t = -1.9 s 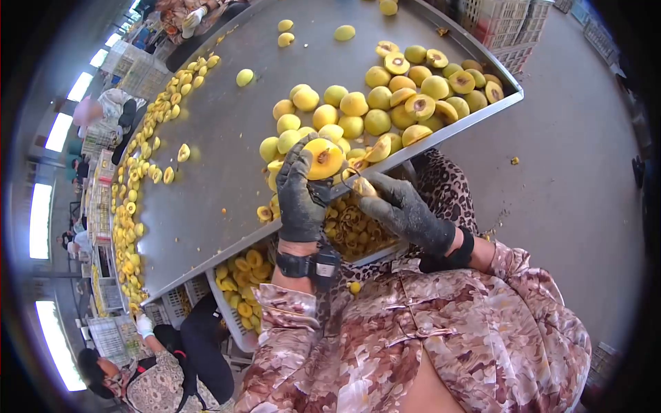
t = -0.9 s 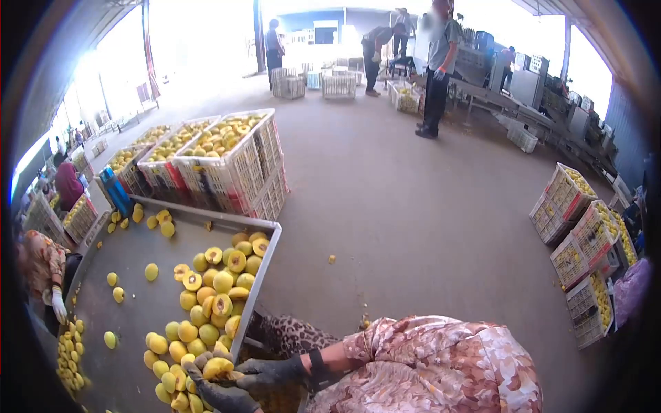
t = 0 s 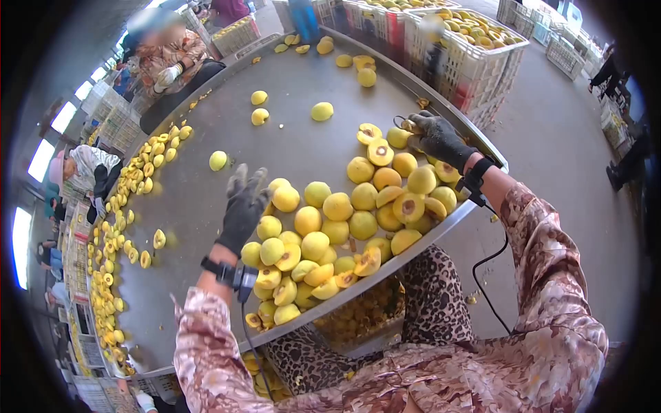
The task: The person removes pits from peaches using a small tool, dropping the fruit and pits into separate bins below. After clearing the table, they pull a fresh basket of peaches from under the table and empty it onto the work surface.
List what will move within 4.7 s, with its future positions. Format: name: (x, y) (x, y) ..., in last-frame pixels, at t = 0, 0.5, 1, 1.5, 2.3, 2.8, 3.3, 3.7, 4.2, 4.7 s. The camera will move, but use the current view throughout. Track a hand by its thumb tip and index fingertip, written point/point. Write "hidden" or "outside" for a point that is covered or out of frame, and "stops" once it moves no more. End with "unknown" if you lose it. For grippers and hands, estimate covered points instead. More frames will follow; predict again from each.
wooden-handled pitting tool: (407, 125) (331, 169) (329, 241) (333, 250) (352, 210) (415, 261) (390, 247) (370, 237) (347, 224) (406, 257)
yellow peach half: hidden hidden hidden (273, 237) (329, 230) (401, 313) (453, 280) (483, 257) (410, 293) (325, 320)
left hand: (265, 191)/(262, 171) (306, 203)/(307, 179) (278, 268)/(271, 248) (284, 235)/(278, 221) (359, 257)/(347, 223) (364, 284)/(351, 242) (417, 269)/(402, 217) (422, 242)/(401, 187) (381, 309)/(377, 260) (349, 333)/(322, 302)
right hand: (409, 139)/(405, 122) (334, 179)/(321, 170) (334, 257)/(325, 243) (344, 276)/(331, 257) (359, 247)/(352, 224) (437, 298)/(419, 294) (425, 242)/(422, 252) (392, 251)/(394, 246) (364, 269)/(375, 248) (396, 296)/(399, 301)

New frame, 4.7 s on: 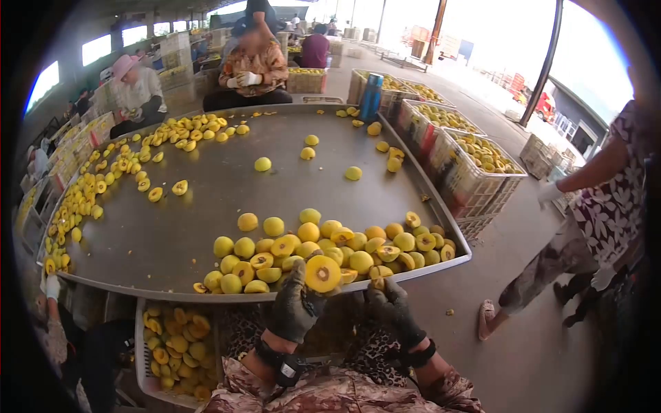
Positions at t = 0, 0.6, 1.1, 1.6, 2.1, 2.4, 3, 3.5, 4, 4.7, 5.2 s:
wooden-handled pitting tool: (378, 282) (362, 268) (325, 257) (335, 293) (358, 290) (358, 273) (357, 243) stops
white basket of unpitted peaches: (605, 263) (605, 263) (605, 263) (605, 263) (605, 263) (605, 263) (466, 355) (467, 357) (475, 344) (474, 337) (473, 335)
yellow peach half: (322, 274) (332, 287) (292, 296) (310, 291) (252, 276) hidden hidden hidden hidden hidden (289, 245)
left hand: (336, 287)/(324, 262) (339, 293)/(322, 270) (327, 280)/(332, 267) (312, 276)/(323, 267) (247, 272)/(240, 257) (255, 257)/(249, 244) (284, 266)/(279, 249) (283, 264)/(279, 249) (280, 264)/(276, 251) (285, 266)/(276, 253) (286, 265)/(276, 253)
right hand: (370, 286)/(369, 294) (367, 271)/(370, 270) (326, 274)/(330, 268) (345, 313)/(345, 302) (362, 295)/(365, 290) (356, 255)/(359, 241) (395, 372)/(404, 362) (398, 370)/(405, 361) (409, 352)/(418, 340) (425, 372)/(433, 369) (425, 364)/(429, 363)

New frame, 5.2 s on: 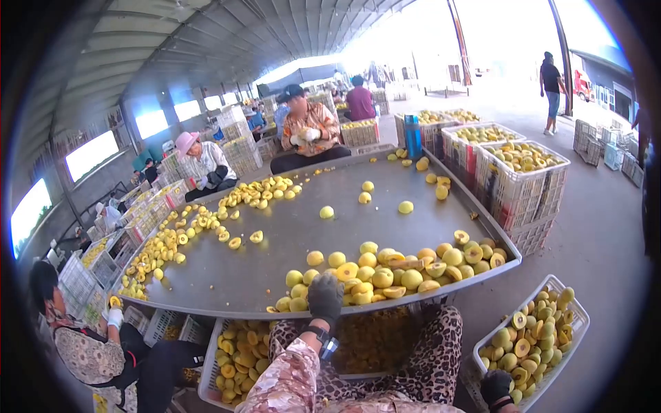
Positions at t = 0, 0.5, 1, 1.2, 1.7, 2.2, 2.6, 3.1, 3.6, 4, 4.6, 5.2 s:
white basket of unpitted peaches: (532, 341) (526, 343) (524, 341) (531, 339) (546, 331) (554, 312) stops
white basket of pitted peach halves: (240, 361) (240, 361) (240, 361) (240, 361) (240, 361) (247, 375) (245, 382) (256, 378) (264, 376) (256, 377) (247, 384) (254, 378)
yellow peach half: hidden hidden hidden hidden (329, 380) (329, 380) (329, 380) (329, 380) hidden hidden hidden (333, 393)
yellow peach piece: hidden hidden outside outside outside outside outside outside outside outside outside (365, 397)
left hand: (342, 285)/(335, 276) (344, 291)/(337, 276) (348, 292)/(341, 277) (346, 289)/(337, 274) (290, 294)/(287, 278) (227, 405)/(215, 408) (227, 405)/(227, 407) (230, 412)/(229, 412) (230, 410)/(230, 412) stops
right hand: (485, 379)/(490, 379) (482, 377)/(490, 374) (483, 372)/(486, 371) (482, 375)/(486, 372) (501, 369)/(502, 370) (339, 390)/(334, 382) (332, 403)/(333, 398) (335, 400)/(338, 397) (333, 401)/(338, 399) (355, 411)/(361, 410) outside (343, 405)/(339, 409)

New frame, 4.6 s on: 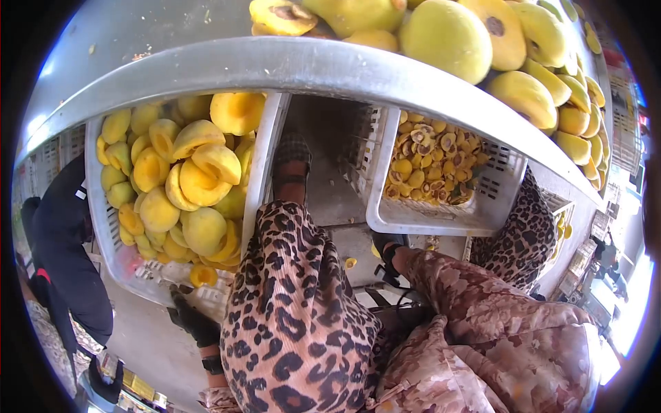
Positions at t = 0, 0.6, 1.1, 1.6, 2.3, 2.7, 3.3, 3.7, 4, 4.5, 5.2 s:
white basket of unpitted peaches: (559, 227) (559, 227) (559, 227) (559, 227) (559, 227) (542, 247) (528, 244) (529, 242) (526, 243) (533, 240) (534, 239)
white basket of pitted peach halves: (178, 191) (186, 175) (189, 157) (176, 157) (170, 172) stops
yellow peach half: hidden (375, 260) (396, 316) hidden hidden hidden hidden hidden hidden hidden hidden
yellow peach piece: (376, 250) (412, 259) (437, 317) hidden hidden hidden hidden hidden hidden hidden hidden
left hand: (173, 290)/(173, 281) (174, 290)/(180, 286) (171, 277)/(171, 273) (169, 277)/(166, 270) (179, 131)/(156, 99) (184, 252)/(155, 224) unknown
right hand: (370, 246)/(379, 240) (384, 279)/(362, 266) (432, 320)/(380, 271) unknown

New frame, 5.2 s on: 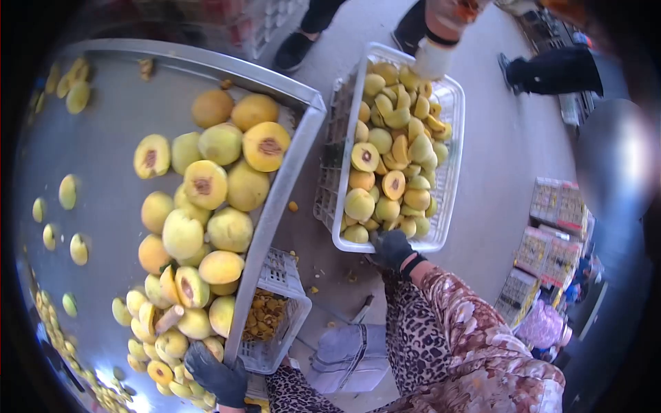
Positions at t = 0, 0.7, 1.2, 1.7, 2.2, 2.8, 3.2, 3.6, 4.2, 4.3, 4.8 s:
white basket of unpitted peaches: (395, 153) (395, 161) (460, 225) outside outside hidden hidden hidden hidden hidden (506, 97)
left hand: (231, 352)/(197, 340) (230, 349)/(199, 336) (193, 336)/(172, 327) (180, 407)/(177, 406) outside/(207, 412) (192, 405)/(186, 404) (196, 393)/(190, 395) (200, 393)/(195, 395) (198, 401)/(193, 403) (198, 399)/(193, 401) (200, 409)/(197, 409)
right hand: (367, 252)/(375, 239) (389, 257)/(393, 246) (431, 332)/(439, 317) outside unknown

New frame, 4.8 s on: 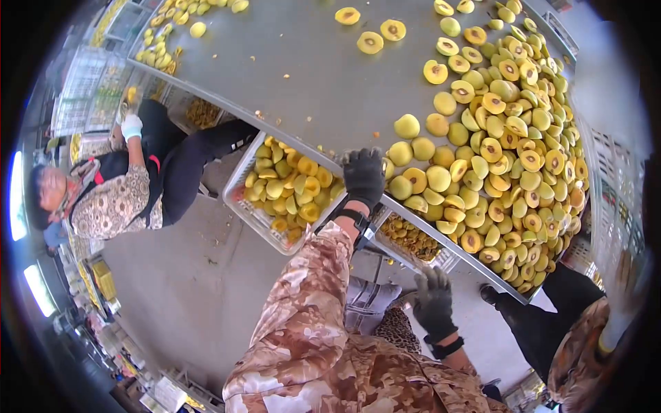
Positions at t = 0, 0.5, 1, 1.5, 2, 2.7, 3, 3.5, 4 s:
low stool with gray cushion: (367, 305) (367, 305) (364, 301) (356, 313) hidden hidden hidden hidden hidden
left hand: (379, 161)/(377, 156) (353, 151)/(342, 134) (318, 133)/(307, 135) (314, 130)/(307, 128) (276, 133)/(275, 121) (296, 127)/(299, 113) (305, 114)/(303, 110) (222, 221)/(203, 219) (278, 176)/(273, 160)
right hand: (415, 294)/(420, 274) (409, 277)/(418, 260) (380, 268)/(388, 259) (366, 283)/(368, 284) (362, 273)/(363, 285) (358, 278)/(360, 281) (353, 283)/(357, 281) (367, 279)/(373, 278) (386, 253)/(388, 249)

